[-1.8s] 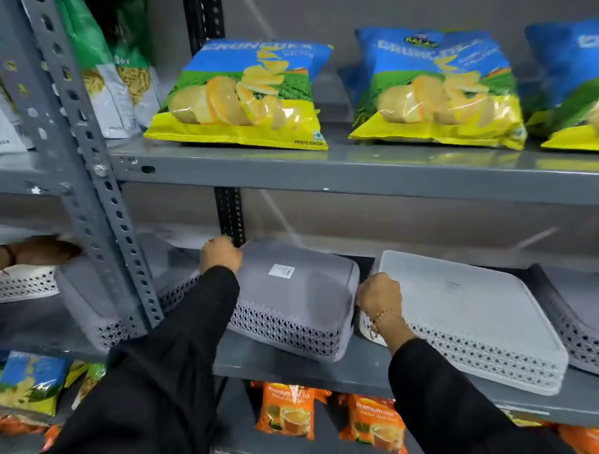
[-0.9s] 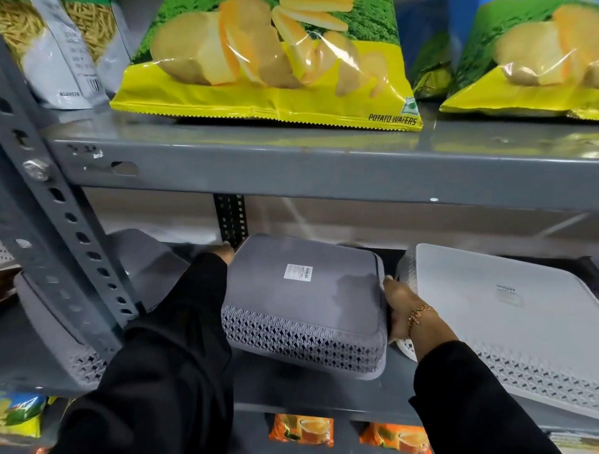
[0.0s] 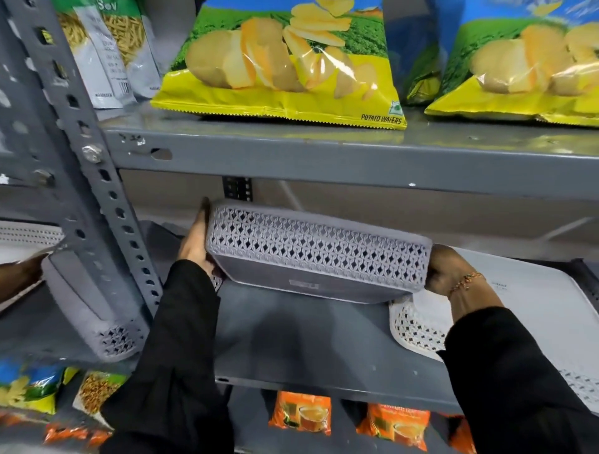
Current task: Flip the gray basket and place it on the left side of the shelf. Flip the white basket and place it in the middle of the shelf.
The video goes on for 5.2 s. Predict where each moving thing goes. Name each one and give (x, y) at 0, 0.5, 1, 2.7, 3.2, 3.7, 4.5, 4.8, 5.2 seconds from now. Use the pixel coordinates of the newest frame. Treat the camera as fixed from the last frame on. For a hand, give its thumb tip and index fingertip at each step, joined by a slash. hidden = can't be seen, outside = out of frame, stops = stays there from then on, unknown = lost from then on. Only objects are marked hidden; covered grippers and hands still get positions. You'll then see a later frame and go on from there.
gray plastic basket: (316, 253) (316, 269) (306, 294) (280, 299) stops
white plastic basket: (519, 314) (519, 314) (519, 314) (493, 313) (541, 261) (523, 322) (527, 328) stops
left hand: (214, 198)/(231, 216) (218, 227)/(221, 227) (205, 223)/(195, 252) (414, 226)/(398, 249) (406, 193)/(410, 224) (426, 268)/(420, 288) (435, 260)/(426, 296) (451, 251)/(418, 278) outside
right hand: (409, 250)/(392, 249) (408, 264)/(408, 258) (395, 270)/(395, 270) (580, 281)/(566, 288) outside outside/(594, 301) (590, 295)/(597, 304) outside outside

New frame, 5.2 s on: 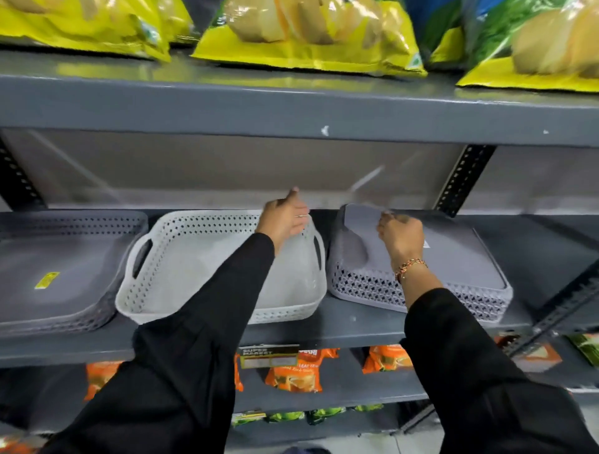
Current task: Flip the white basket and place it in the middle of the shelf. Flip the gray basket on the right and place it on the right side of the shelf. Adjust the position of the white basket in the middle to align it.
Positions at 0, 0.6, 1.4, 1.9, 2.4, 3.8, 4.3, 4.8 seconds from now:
white plastic basket: (217, 264) (217, 264) (217, 264) (217, 264) (217, 264) (217, 264) (233, 269) (231, 267)
gray plastic basket: (421, 262) (402, 263) (421, 218) (413, 255) (407, 262) (417, 258) stops
left hand: (299, 189)/(310, 208) (356, 194)/(348, 212) (320, 181)/(331, 184) (328, 239)/(335, 233) (344, 218)/(357, 244) (269, 224)/(272, 225) (140, 248)/(127, 258) (140, 246)/(140, 247)
right hand: (381, 214)/(377, 229) (451, 228)/(473, 243) (520, 201)/(488, 207) (500, 248)/(488, 248) (498, 254)/(499, 255) (398, 235)/(391, 221) (315, 243)/(325, 246) (323, 252)/(324, 242)

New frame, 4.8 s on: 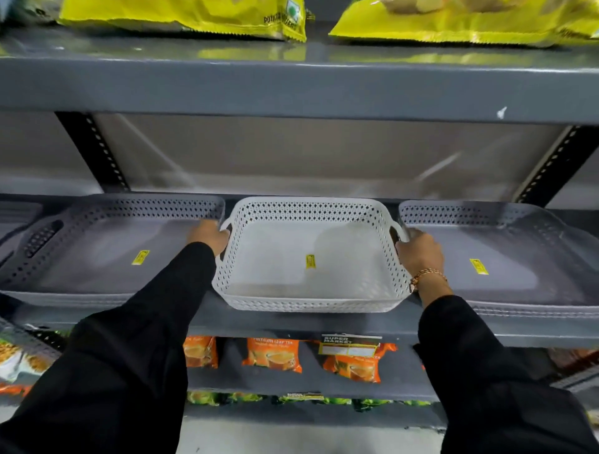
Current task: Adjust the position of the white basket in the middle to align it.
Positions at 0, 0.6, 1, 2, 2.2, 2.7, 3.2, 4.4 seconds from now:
left hand: (225, 230)/(221, 230) (226, 228)/(225, 228) (226, 227)/(226, 227) (235, 217)/(233, 218) (235, 219)/(233, 222) (234, 227)/(233, 230) (235, 229)/(230, 231) (233, 230)/(226, 232)
right hand: (405, 244)/(404, 233) (401, 239)/(391, 237) (403, 238)/(392, 239) (400, 227)/(395, 238) (399, 228)/(396, 239) (405, 237)/(400, 249) (406, 242)/(397, 252) (407, 243)/(397, 248)

